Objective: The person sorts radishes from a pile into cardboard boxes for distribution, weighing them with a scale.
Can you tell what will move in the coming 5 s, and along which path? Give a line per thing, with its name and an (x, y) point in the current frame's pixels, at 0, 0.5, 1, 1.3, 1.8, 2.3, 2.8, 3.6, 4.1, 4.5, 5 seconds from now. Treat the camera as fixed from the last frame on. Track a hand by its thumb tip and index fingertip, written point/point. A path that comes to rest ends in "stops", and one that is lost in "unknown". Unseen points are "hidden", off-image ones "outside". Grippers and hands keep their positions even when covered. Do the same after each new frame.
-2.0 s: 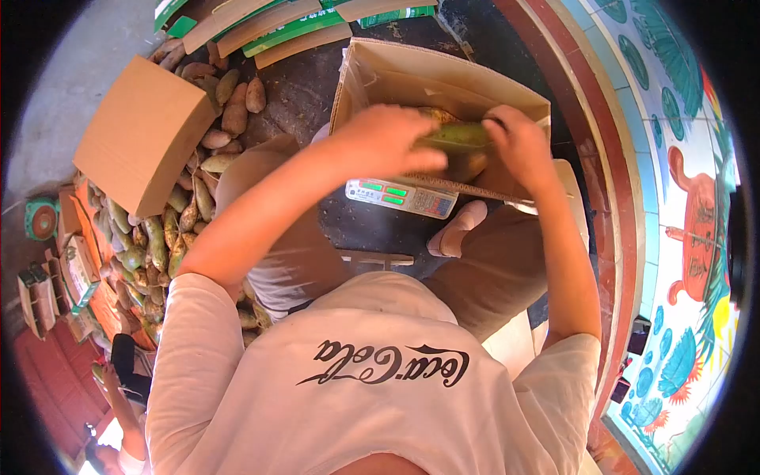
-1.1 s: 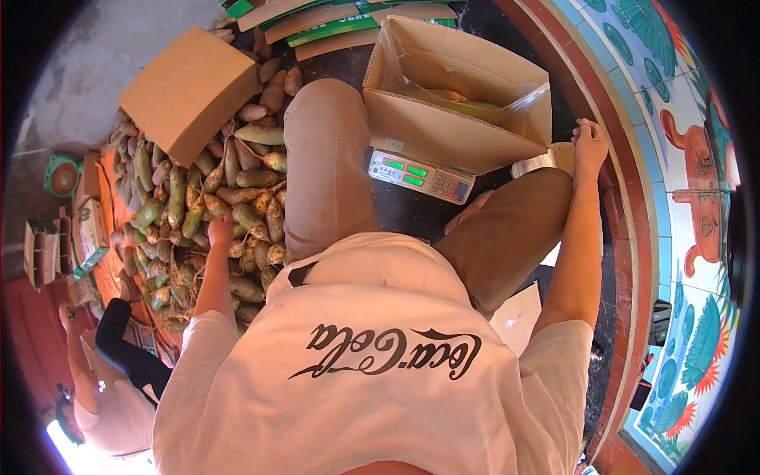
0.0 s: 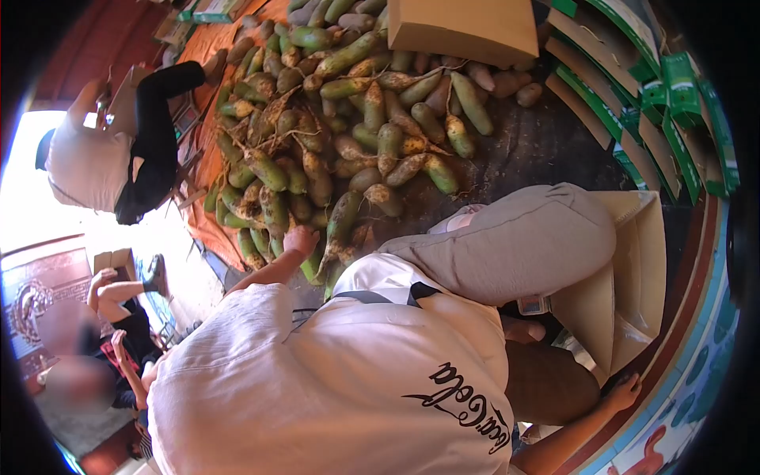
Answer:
stout green radish with a long root: hidden hidden (282, 228) (293, 212) (339, 162) (458, 184) (467, 168) (491, 122) (660, 144) (686, 249) (659, 295)
left hand: (319, 234)/(310, 236) (283, 290)/(277, 289) (286, 212)/(257, 209) (293, 203)/(290, 210) (330, 168)/(345, 157) (443, 208)/(479, 152) (483, 169)/(484, 149) (446, 106)/(463, 112) (352, 148)/(340, 148) (334, 94)/(332, 94) (363, 96)/(365, 99)
right hand: (636, 373)/(636, 374) (639, 367)/(639, 368) (638, 365)/(640, 367) (640, 367)/(639, 367) (674, 336)/(674, 331) (523, 181)/(506, 140) (519, 167)/(511, 145) (547, 138)/(552, 118) (660, 195)/(681, 184) (660, 298)/(667, 288) (641, 319)/(649, 327)

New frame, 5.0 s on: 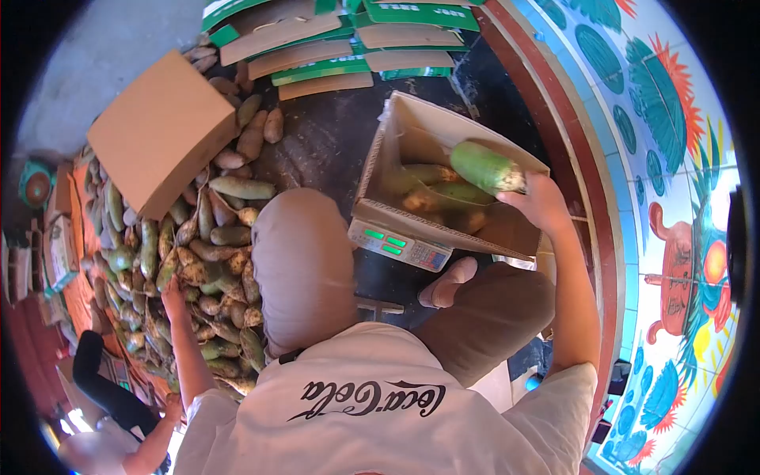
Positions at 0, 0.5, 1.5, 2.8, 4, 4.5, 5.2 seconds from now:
stout green radish with a long root: (487, 167) (413, 167) (415, 159) stops
short green radish: hidden hidden hidden (209, 241) (216, 120) (210, 129) (414, 74)
left hand: (173, 277)/(177, 276) (190, 268)/(198, 274) (196, 285)/(203, 286) (162, 267)/(168, 264) (215, 176)/(199, 165) (156, 145)/(159, 127) (308, 119)/(307, 96)
right hand: (502, 198)/(522, 187) (428, 182)/(441, 166) (581, 204)/(577, 199) (435, 166)/(434, 158) (209, 158)/(220, 117) (217, 174)/(225, 107) (444, 112)/(438, 47)

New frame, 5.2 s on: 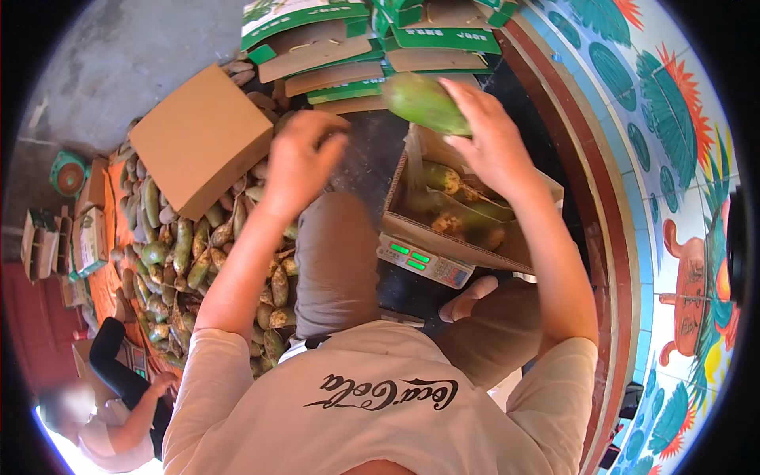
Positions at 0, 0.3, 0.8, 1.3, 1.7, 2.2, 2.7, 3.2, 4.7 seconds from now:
short green radish: (427, 104) (506, 168) (443, 198) (430, 204) (433, 208) (436, 214) stops
left hand: (339, 141)/(339, 121) (455, 201)/(443, 179) (452, 241)/(423, 225) (448, 245)/(425, 224) (450, 240)/(434, 215) (413, 176)/(417, 168) (257, 151)/(270, 159) (239, 182)/(241, 172) (344, 148)/(341, 136)
right hand: (456, 137)/(448, 80) (522, 197)/(517, 154) (457, 212)/(446, 191) (440, 216)/(437, 198) (446, 208)/(445, 205) (576, 229)/(572, 228) (586, 257)/(579, 262) (576, 256)/(575, 251) (474, 201)/(474, 187)

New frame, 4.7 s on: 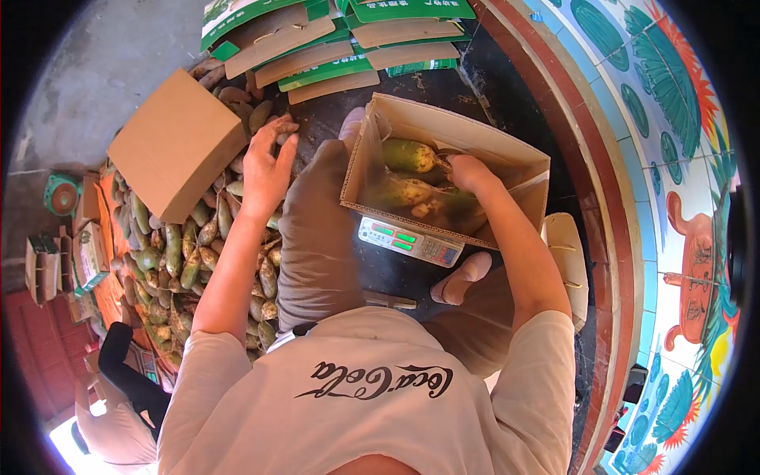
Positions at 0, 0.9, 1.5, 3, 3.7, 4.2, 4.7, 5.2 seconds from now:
slender green radish: (455, 197) (456, 192) hidden hidden (499, 188) (538, 289) (441, 301) (427, 297)
large green radish with a muddy white tip: hidden hidden (211, 340) (211, 340) (211, 340) (211, 340) (210, 339) (204, 258)
left hand: (291, 139)/(288, 127) (423, 210)/(403, 199) (435, 224)/(428, 209) (355, 188)/(353, 178) (230, 331)/(239, 346) (214, 341)/(199, 345) (192, 332)/(192, 335) (154, 279)/(160, 276)
right hand: (452, 177)/(452, 162) (492, 202)/(486, 199) (493, 189)/(489, 176) (481, 206)/(468, 174) (512, 222)/(533, 171) (560, 316)/(567, 297) (456, 321)/(465, 294) (449, 304)/(452, 291)

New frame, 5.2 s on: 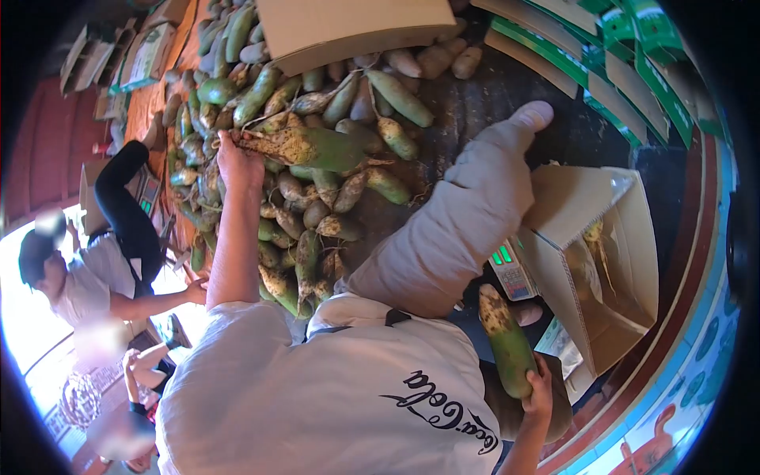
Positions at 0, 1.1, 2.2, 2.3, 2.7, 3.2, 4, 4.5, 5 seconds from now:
slender green radish: (507, 342) hidden hidden hidden (465, 289) stops
large green radish with a muddy white tip: (313, 147) (360, 152) (418, 167) (426, 167) (473, 170) (467, 88) (382, 77) (407, 72) (712, 175)
left hand: (220, 131)/(232, 133) (166, 55)/(175, 91) (356, 47)/(380, 51) (361, 52)/(384, 51) (408, 40)/(444, 60) outside (290, 3)/(338, 2) outside unknown
right hand: (531, 373)/(529, 352) (469, 267)/(509, 219) (457, 227)/(423, 178) (490, 216)/(425, 189) (533, 176)/(455, 184) (526, 164)/(531, 151) (499, 150)/(500, 132) (487, 151)/(498, 134) (650, 227)/(716, 177)

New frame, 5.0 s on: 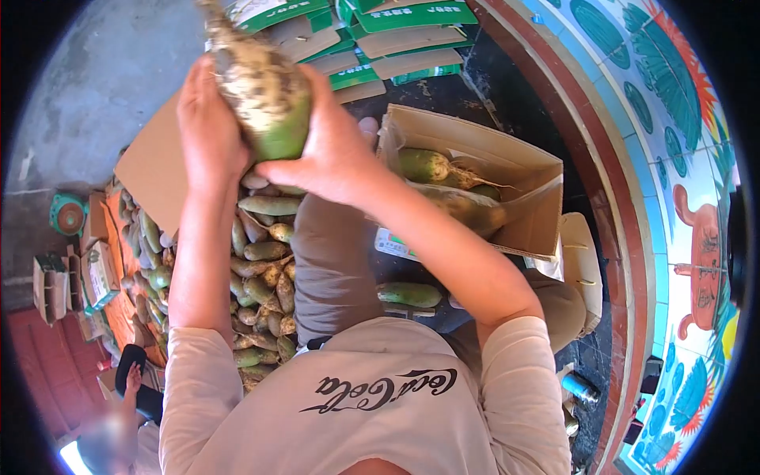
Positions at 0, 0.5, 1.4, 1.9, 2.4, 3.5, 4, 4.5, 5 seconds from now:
large green radish with a muddy white tip: (264, 95) (530, 125) (463, 197) (461, 207) (476, 195) stops
left hand: (200, 63)/(232, 50) (461, 188)/(446, 164) (473, 257)/(444, 234) (475, 251)/(444, 227) (415, 173)/(419, 165) (217, 197)/(225, 195) (201, 216)/(207, 210) (199, 213)/(202, 209) (436, 216)/(427, 188)
right hand: (266, 170)/(298, 70) (516, 159)/(539, 105) (486, 209)/(473, 180) (466, 200)/(463, 197) (522, 196)/(522, 192) (555, 258)/(540, 277) (531, 270)/(523, 274) (533, 257)/(531, 256) (483, 184)/(479, 173)

